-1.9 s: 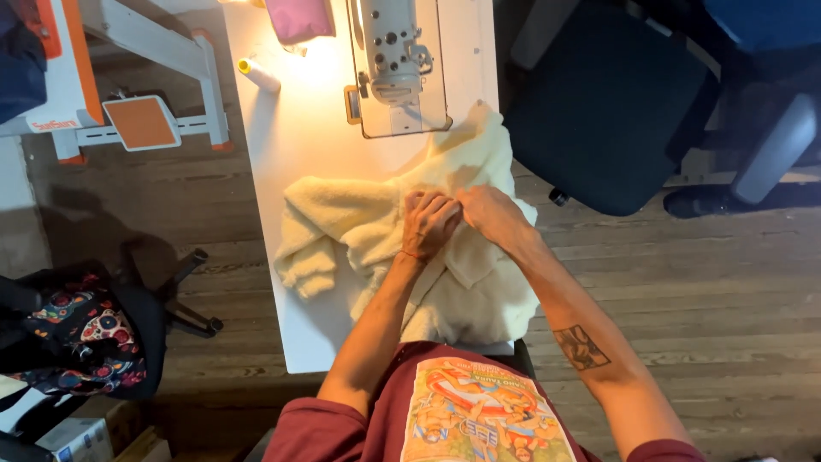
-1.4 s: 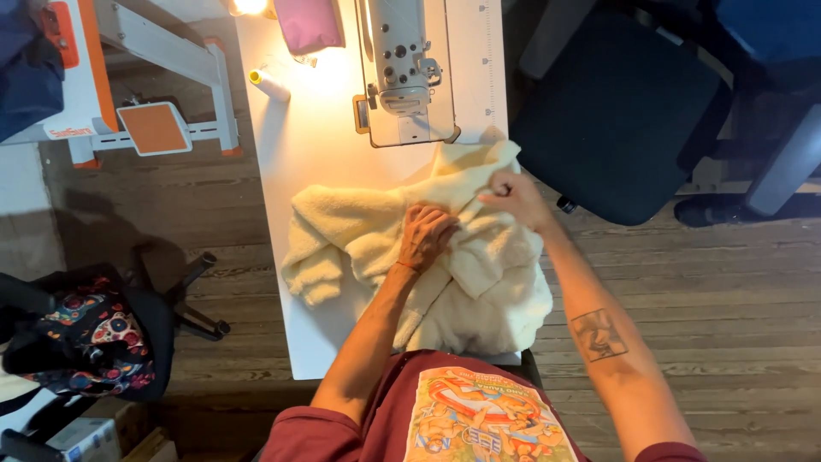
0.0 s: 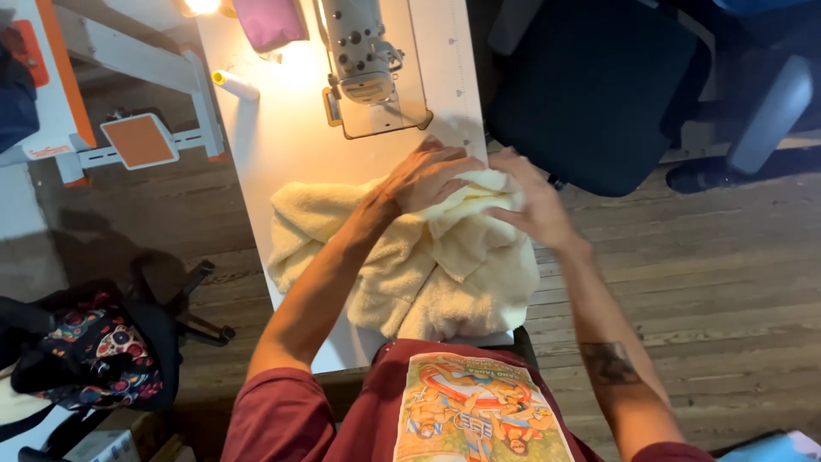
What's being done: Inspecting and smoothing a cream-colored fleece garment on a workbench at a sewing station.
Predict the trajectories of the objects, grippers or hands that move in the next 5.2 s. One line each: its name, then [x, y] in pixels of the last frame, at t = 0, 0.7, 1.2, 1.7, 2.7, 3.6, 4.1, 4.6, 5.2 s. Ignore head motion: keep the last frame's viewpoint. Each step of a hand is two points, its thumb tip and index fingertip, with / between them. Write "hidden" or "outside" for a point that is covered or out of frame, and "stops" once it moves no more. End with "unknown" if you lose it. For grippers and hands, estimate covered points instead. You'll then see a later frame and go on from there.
cream fleece half-zip pullover: [423, 254] [419, 256] [418, 261] [424, 267] [417, 271] [414, 257] [420, 254] [408, 237] [412, 235]
left hand: [464, 187]/[479, 169] [420, 274]/[400, 275] [392, 264]/[395, 254] [411, 264]/[410, 260] [406, 285]/[400, 289] [416, 279]/[427, 256] [444, 183]/[438, 139] [392, 303]/[377, 275] [367, 318]/[333, 283]
right hand: [492, 214]/[499, 171] [445, 229]/[446, 208] [453, 258]/[457, 238] [460, 276]/[457, 264] [449, 269]/[446, 268] [504, 267]/[489, 243] [543, 205]/[554, 188] [477, 251]/[481, 237] [518, 183]/[531, 162]

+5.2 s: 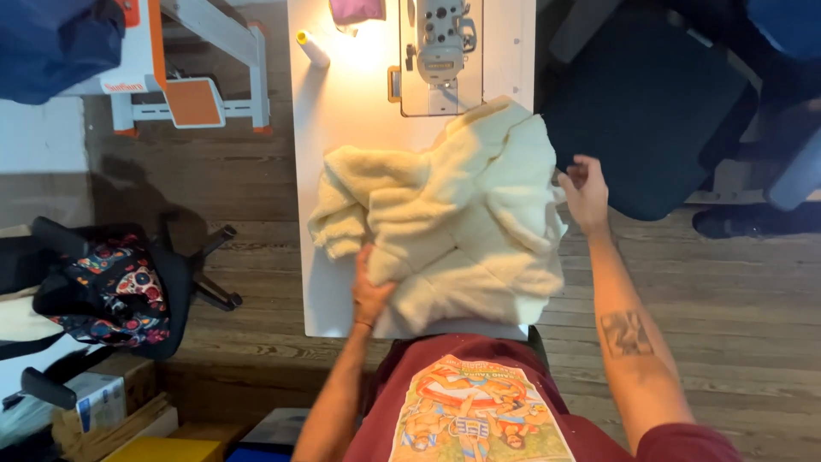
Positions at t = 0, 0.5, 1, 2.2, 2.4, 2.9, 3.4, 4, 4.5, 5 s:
cream fleece half-zip pullover: [446, 216] [409, 218] [403, 212] [368, 255] [366, 252] [378, 251] [381, 251] [375, 256] [374, 263] [379, 252]
left hand: [395, 282]/[369, 244] [322, 260]/[273, 253] [375, 280]/[349, 270] [322, 357]/[300, 354] [368, 349]/[357, 344] [387, 334]/[376, 335] [414, 361]/[397, 363] [417, 346]/[405, 339] [421, 392]/[409, 389] [446, 337]/[438, 318]
right hand: [560, 177]/[576, 158] [472, 320]/[477, 284] [479, 333]/[485, 317] [480, 235]/[487, 202] [435, 242]/[442, 233] [441, 265]/[439, 247] [491, 216]/[494, 202] [483, 231]/[475, 222] [521, 223]/[517, 216] [514, 240]/[516, 241]

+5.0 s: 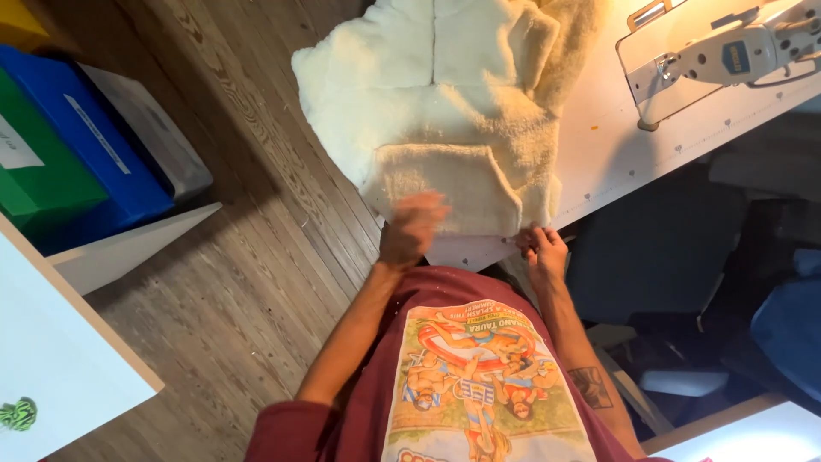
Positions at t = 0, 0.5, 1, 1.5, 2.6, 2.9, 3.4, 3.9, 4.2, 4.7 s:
left hand: [426, 225]/[442, 206] [494, 222]/[511, 194] [490, 203]/[486, 152] [439, 190]/[428, 143] [382, 148]/[377, 158] [379, 155]/[373, 155] [425, 183]/[415, 142] [432, 195]/[430, 147] [434, 197]/[432, 147] [392, 179]/[373, 137]
right hand: [535, 227]/[532, 229] [518, 196]/[530, 188] [503, 183]/[507, 165] [456, 179]/[464, 141] [478, 152]/[490, 135] [484, 152]/[493, 141] [441, 180]/[449, 140] [441, 182]/[444, 142] [443, 183]/[444, 144] [464, 191]/[473, 148]

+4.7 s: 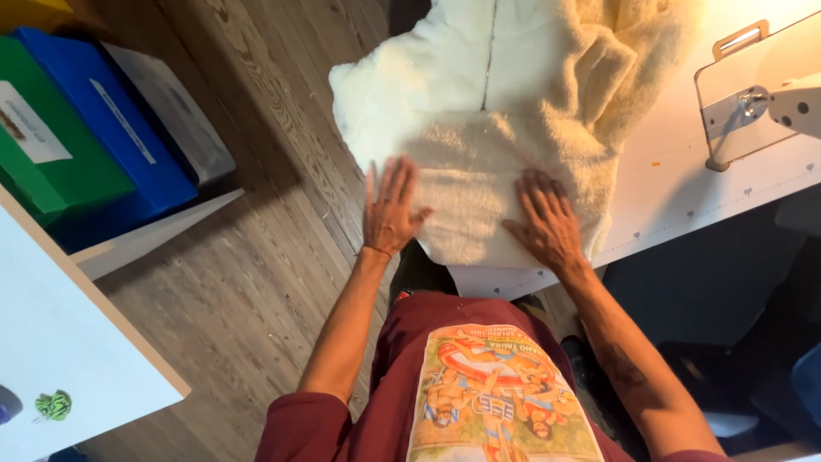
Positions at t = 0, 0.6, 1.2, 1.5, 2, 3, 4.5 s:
cream fleece half-zip pullover: [494, 123] [494, 131] [499, 124] [498, 130] [495, 135] [493, 139] [495, 145]
left hand: [434, 216]/[415, 167] [392, 205]/[383, 186] [383, 198]/[396, 185] [399, 253]/[398, 229] [399, 267]/[396, 250] [405, 269]/[396, 245] [416, 241]/[404, 236]
right hand: [508, 230]/[523, 187] [566, 259]/[565, 244] [563, 243]/[595, 232] [574, 255]/[578, 241] [577, 257]/[598, 239] [582, 282]/[593, 276] [538, 259]/[555, 244]

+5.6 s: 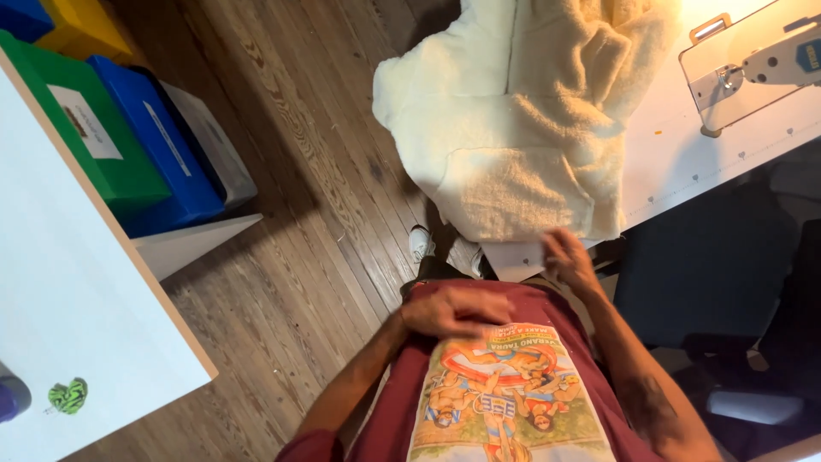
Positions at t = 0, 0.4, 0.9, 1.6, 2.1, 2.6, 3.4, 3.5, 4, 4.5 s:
cream fleece half-zip pullover: [516, 105] [516, 105] [519, 103] [518, 104] [521, 101] [519, 101] [528, 148] [547, 177] outside outside
left hand: [478, 322]/[495, 306] [402, 258]/[400, 241] [526, 236]/[532, 203] [530, 213]/[523, 180] [553, 210]/[559, 183] [575, 236]/[595, 191] [549, 270]/[569, 252] [532, 314]/[554, 295] outside outside
right hand: [548, 239]/[545, 246] [614, 284]/[622, 276] [601, 238]/[615, 208] [621, 172]/[609, 166] [615, 192]/[617, 178] [612, 220]/[611, 220] [502, 300]/[517, 278] [480, 315]/[499, 297] [407, 402]/[433, 398] outside

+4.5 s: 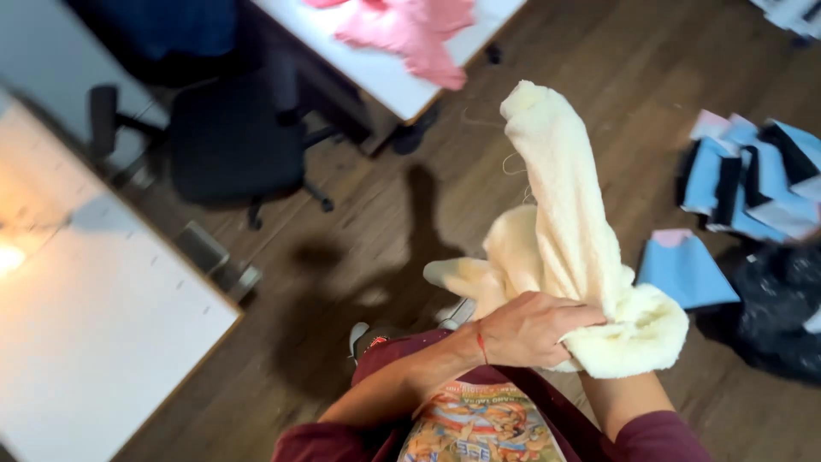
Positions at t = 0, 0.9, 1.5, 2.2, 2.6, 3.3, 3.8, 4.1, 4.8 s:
cream fleece half-zip pullover: [564, 257] [703, 301] [752, 307] [669, 275] [711, 245] [709, 292] [762, 245] [782, 260] outside
left hand: [577, 347]/[604, 322] [542, 131]/[542, 138] [806, 348]/outside [621, 204]/[628, 194] [670, 221]/[682, 213] outside outside/[800, 243] outside outside
right hand: [439, 368]/[445, 345] [510, 231]/[526, 217] [553, 195]/[564, 181] outside/[807, 406] unknown

